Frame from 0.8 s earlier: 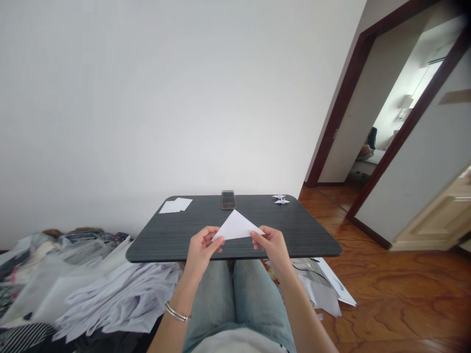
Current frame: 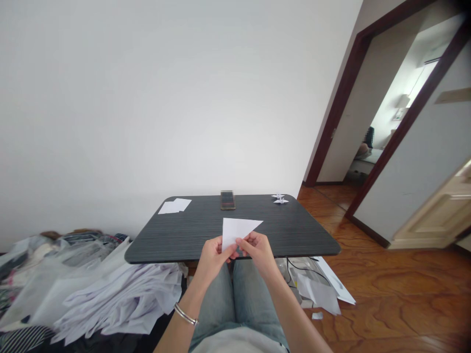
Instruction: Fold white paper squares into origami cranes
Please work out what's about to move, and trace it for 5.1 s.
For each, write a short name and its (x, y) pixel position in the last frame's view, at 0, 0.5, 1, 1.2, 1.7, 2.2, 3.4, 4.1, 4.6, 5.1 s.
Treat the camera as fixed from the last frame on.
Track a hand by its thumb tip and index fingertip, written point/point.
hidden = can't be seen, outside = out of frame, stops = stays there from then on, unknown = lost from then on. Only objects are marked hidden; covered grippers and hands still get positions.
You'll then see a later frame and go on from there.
white paper square: (236, 230) (235, 234) (234, 234) (234, 233) (231, 235) (231, 236) (229, 237) (225, 219) (222, 220) (221, 222)
left hand: (239, 244)/(239, 247) (237, 248)/(235, 258) (236, 249)/(233, 257) (237, 246)/(235, 254) (238, 245)/(237, 255) (238, 248)/(237, 259) (236, 249)/(234, 258) (238, 237)/(237, 241) (236, 236)/(234, 246) (209, 226)/(208, 239)
right hand: (236, 238)/(241, 246) (250, 228)/(256, 238) (258, 223)/(259, 229) (248, 230)/(250, 235) (243, 234)/(248, 242) (252, 227)/(256, 236) (253, 225)/(254, 234) (244, 233)/(247, 244) (239, 236)/(243, 249) (239, 238)/(242, 251)

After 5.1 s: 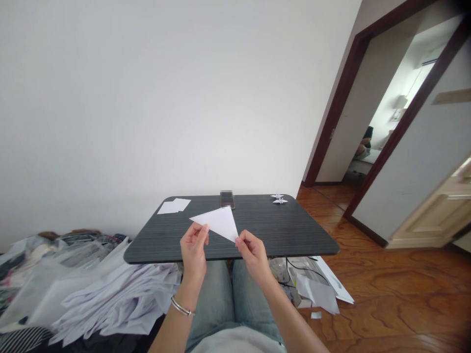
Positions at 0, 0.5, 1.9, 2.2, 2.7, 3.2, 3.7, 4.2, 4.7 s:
white paper square: (220, 222) (221, 223) (227, 224) (229, 223) (240, 225) (236, 230) stops
left hand: (208, 226)/(206, 238) (194, 221)/(193, 226) (209, 228)/(209, 230) (209, 229)/(212, 231) (219, 232)/(222, 235) (239, 241)/(237, 250) (238, 247)/(236, 254) (238, 248)/(236, 256) (238, 243)/(237, 248)
right hand: (238, 237)/(240, 251) (239, 238)/(241, 250) (243, 233)/(244, 243) (245, 230)/(247, 241) (243, 231)/(242, 237) (238, 234)/(244, 245) (250, 227)/(254, 239) (255, 224)/(260, 235) (241, 235)/(246, 245)

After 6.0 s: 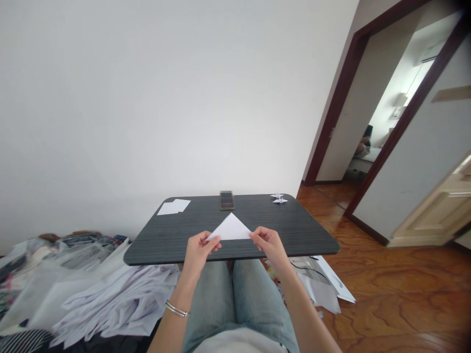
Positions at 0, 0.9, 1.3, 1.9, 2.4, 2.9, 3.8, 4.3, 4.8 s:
white paper square: (231, 229) (224, 226) (224, 227) (221, 229) (224, 228) (227, 228) (224, 226) stops
left hand: (222, 236)/(220, 242) (213, 232)/(213, 238) (195, 228)/(195, 233) (234, 237)/(232, 235) (207, 230)/(203, 226) (205, 230)/(200, 232) (215, 232)/(209, 225) (233, 239)/(235, 238) (214, 233)/(211, 240)
right hand: (250, 232)/(255, 241) (242, 236)/(249, 247) (243, 235)/(249, 246) (239, 237)/(246, 249) (243, 236)/(249, 248) (244, 237)/(249, 247) (240, 238)/(246, 249) (237, 238)/(239, 249) (239, 239)/(240, 249)

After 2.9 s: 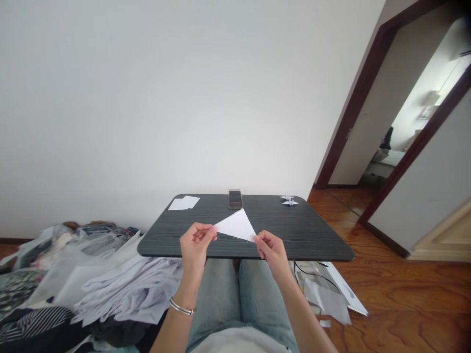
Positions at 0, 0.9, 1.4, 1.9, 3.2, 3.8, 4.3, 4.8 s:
left hand: (217, 227)/(212, 229) (227, 230)/(220, 222) (244, 238)/(245, 236) (225, 231)/(222, 237) (203, 226)/(214, 231) (243, 239)/(241, 242) (223, 231)/(221, 236) (231, 235)/(230, 237)
right hand: (255, 236)/(259, 247) (250, 237)/(256, 249) (248, 237)/(249, 248) (250, 238)/(250, 248) (252, 237)/(253, 246) (248, 239)/(250, 250) (249, 238)/(251, 249) (249, 234)/(254, 246)

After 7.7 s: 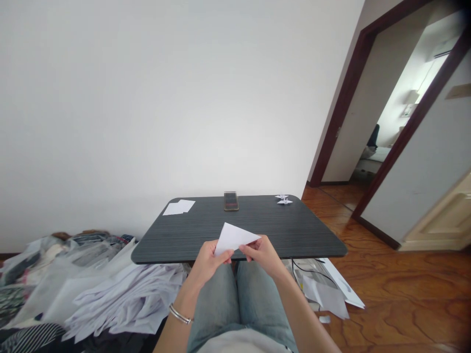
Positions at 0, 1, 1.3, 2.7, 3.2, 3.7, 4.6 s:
left hand: (234, 250)/(231, 259) (231, 250)/(225, 261) (234, 252)/(230, 258) (226, 242)/(224, 229) (225, 240)/(224, 228) (229, 244)/(229, 237) (223, 235)/(225, 233)
right hand: (238, 247)/(239, 250) (255, 236)/(254, 238) (246, 238)/(251, 249) (253, 234)/(253, 241) (251, 237)/(249, 234) (252, 236)/(251, 237) (242, 252)/(235, 251)

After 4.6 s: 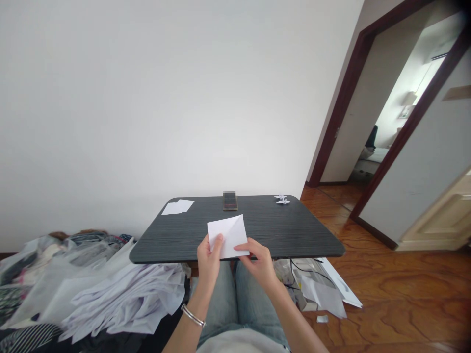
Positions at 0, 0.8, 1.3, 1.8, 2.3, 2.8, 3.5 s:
white paper square: (228, 236) (235, 243) (236, 240) (235, 235) (236, 252) (238, 256) (241, 237)
left hand: (221, 236)/(223, 234) (217, 248)/(224, 239) (222, 250)/(219, 251) (224, 244)/(218, 252) (224, 254)/(229, 249) (225, 254)/(231, 254) (227, 246)/(221, 257)
right hand: (241, 253)/(234, 251) (246, 249)/(249, 250) (249, 250)/(253, 255) (251, 243)/(255, 251) (250, 252)/(249, 255) (247, 260)/(243, 260) (252, 242)/(255, 249)

